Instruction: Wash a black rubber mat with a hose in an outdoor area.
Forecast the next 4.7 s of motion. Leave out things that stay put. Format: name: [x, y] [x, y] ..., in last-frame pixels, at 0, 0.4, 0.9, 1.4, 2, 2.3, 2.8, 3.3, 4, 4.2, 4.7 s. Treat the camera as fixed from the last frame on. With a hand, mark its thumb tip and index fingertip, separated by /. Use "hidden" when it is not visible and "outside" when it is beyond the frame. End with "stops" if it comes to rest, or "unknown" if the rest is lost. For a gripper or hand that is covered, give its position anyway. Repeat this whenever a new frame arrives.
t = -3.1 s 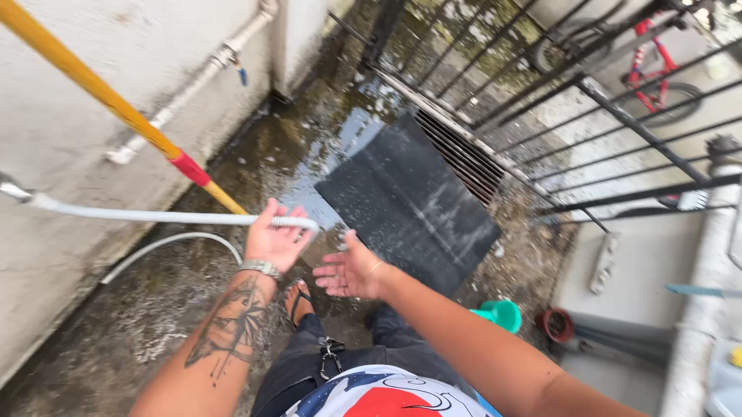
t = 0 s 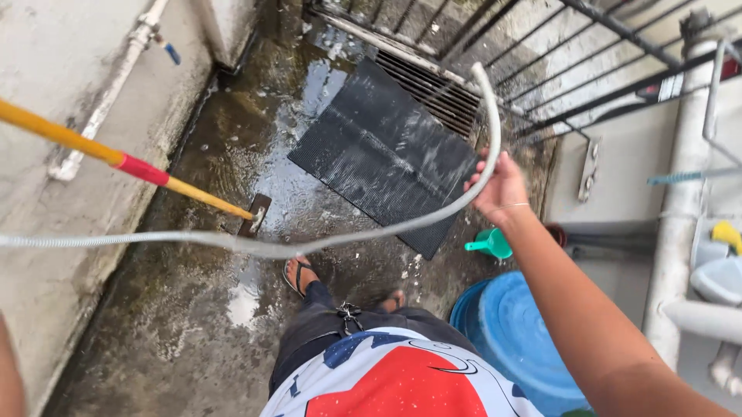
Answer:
grey corrugated hose: [348, 239] [385, 297] [399, 340] [413, 358] [395, 351] [391, 359] [374, 378] [358, 374] [350, 393] [347, 404] [355, 389]
right hand: [503, 152]/[483, 152] [474, 237]/[463, 231] [450, 304]/[437, 293] [462, 312]/[426, 316] [429, 303]/[404, 323] [420, 306]/[397, 327] [405, 314]/[387, 338] [384, 347]/[371, 372] [382, 355]/[369, 379] stops

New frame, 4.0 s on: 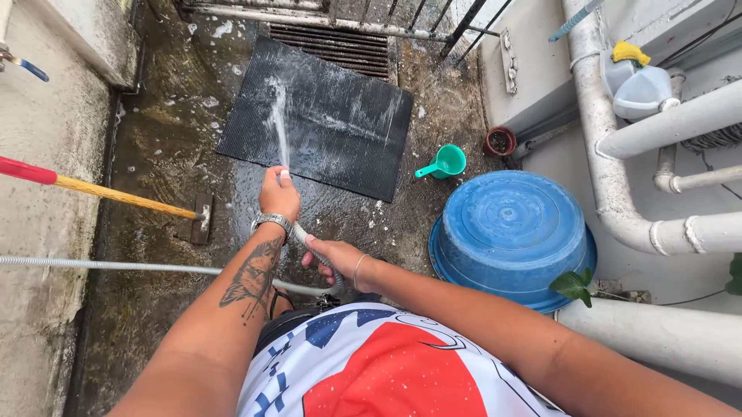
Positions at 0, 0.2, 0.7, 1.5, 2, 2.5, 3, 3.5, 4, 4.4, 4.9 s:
grey corrugated hose: [301, 288] [299, 298] [302, 282] [298, 289] [301, 284] [304, 269] [301, 296] [309, 280] [312, 277] [309, 296] [319, 286]
left hand: [284, 173]/[285, 172] [285, 171]/[284, 168] [287, 173]/[287, 169] [282, 169]/[282, 168] [292, 166]/[290, 161] [298, 173]/[295, 170] [312, 178]/[310, 178] [318, 173]/[316, 171] [318, 179]/[315, 176] [340, 183]/[339, 181] [342, 183]/[340, 179]
right hand: [309, 237]/[307, 266] [308, 238]/[308, 267] [310, 236]/[307, 263] [310, 236]/[309, 263] [311, 234]/[309, 262] [316, 238]/[313, 265] [320, 242]/[318, 269] [323, 241]/[320, 269] [327, 243]/[324, 270] [334, 246]/[329, 274] [338, 248]/[334, 275]

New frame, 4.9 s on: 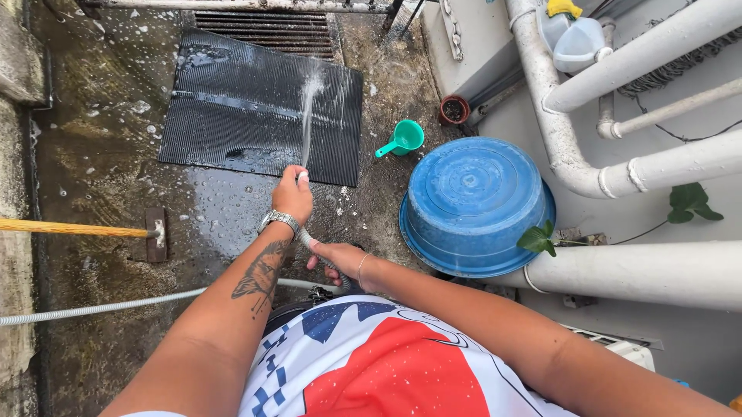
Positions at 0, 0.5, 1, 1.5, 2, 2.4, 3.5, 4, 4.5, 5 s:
grey corrugated hose: [298, 284] [299, 286] [292, 298] [296, 287] [296, 287] [294, 295] [293, 291] [295, 290] [301, 286] [300, 292]
left hand: [304, 175]/[302, 171] [316, 183]/[315, 179] [322, 187]/[321, 184] [304, 194]/[301, 193] [316, 200]/[314, 201] [309, 198]/[307, 199] [296, 214]/[293, 213] [294, 212]/[293, 213] [277, 217]/[272, 217] [279, 208]/[275, 206]
right hand: [311, 242]/[312, 270] [315, 243]/[314, 273] [313, 247]/[313, 275] [312, 247]/[312, 274] [311, 247]/[311, 276] [311, 248]/[312, 275] [305, 255]/[307, 284] stops

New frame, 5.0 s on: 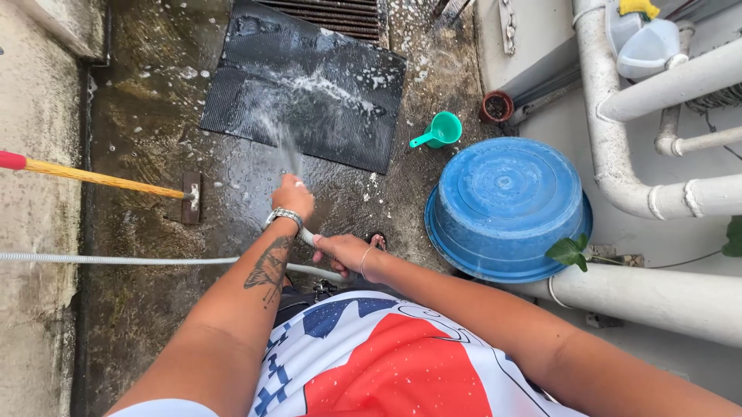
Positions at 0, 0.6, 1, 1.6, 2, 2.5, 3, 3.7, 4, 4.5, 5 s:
left hand: [297, 184]/[293, 183] [289, 184]/[284, 181] [291, 181]/[286, 177] [280, 189]/[274, 186] [279, 186]/[275, 185] [291, 172]/[286, 166] [294, 173]/[289, 170] [309, 171]/[304, 167] [320, 173]/[316, 170] [331, 172]/[328, 168] [324, 172]/[319, 167]

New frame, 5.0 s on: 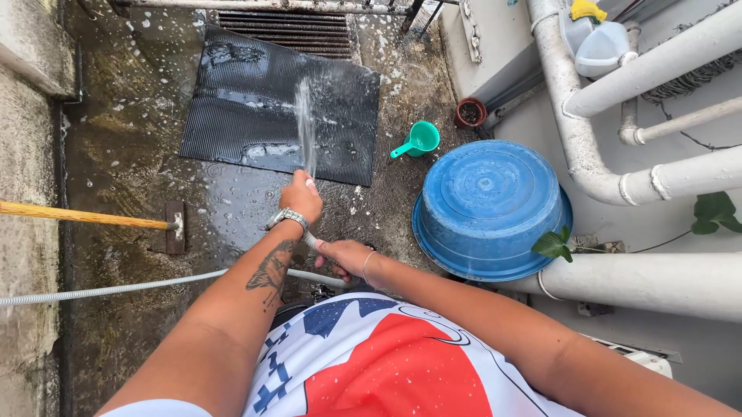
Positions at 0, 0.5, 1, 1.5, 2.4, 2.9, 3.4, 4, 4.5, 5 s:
grey corrugated hose: [308, 276] [306, 279] [309, 282] [311, 278] [311, 279] [308, 278] [309, 286] [308, 288] [306, 287] [335, 221]
left hand: [311, 185]/[306, 180] [317, 188]/[313, 184] [334, 198]/[331, 195] [319, 200]/[317, 197] [309, 215]/[295, 203] [315, 207]/[310, 204] [328, 207]/[325, 203] [322, 221]/[319, 220] [313, 224]/[310, 221] [344, 122]/[340, 120]
right hand: [316, 240]/[319, 268] [316, 245]/[320, 271] [318, 247]/[321, 274] [319, 247]/[322, 274] [319, 245]/[323, 271] [316, 250]/[318, 275] [320, 252]/[322, 277] [317, 259]/[319, 284] [313, 263]/[316, 287] [350, 175]/[348, 200]

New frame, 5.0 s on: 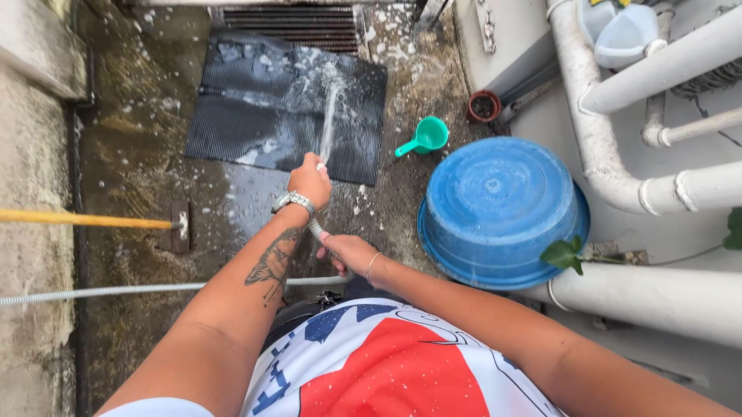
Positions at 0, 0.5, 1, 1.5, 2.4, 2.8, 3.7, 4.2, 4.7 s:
grey corrugated hose: [308, 280] [322, 159] [258, 76] [270, 84] [271, 81] [248, 65] [203, 58] [193, 59] [195, 27]
black rubber mat: [288, 107] [288, 107] [288, 107] [288, 107] [271, 114] [294, 76] outside outside outside
left hand: [323, 167]/[318, 163] [339, 63]/[337, 70] [350, 24]/[347, 21] [331, 48]/[329, 49] [333, 40]/[332, 42] [305, 16]/[304, 18] outside outside outside
right hand: [322, 234]/[321, 259] [343, 126]/[332, 126] [348, 30]/[346, 36] [345, 67]/[343, 68] [339, 71]/[350, 79] [341, 18]/[346, 22] outside unknown

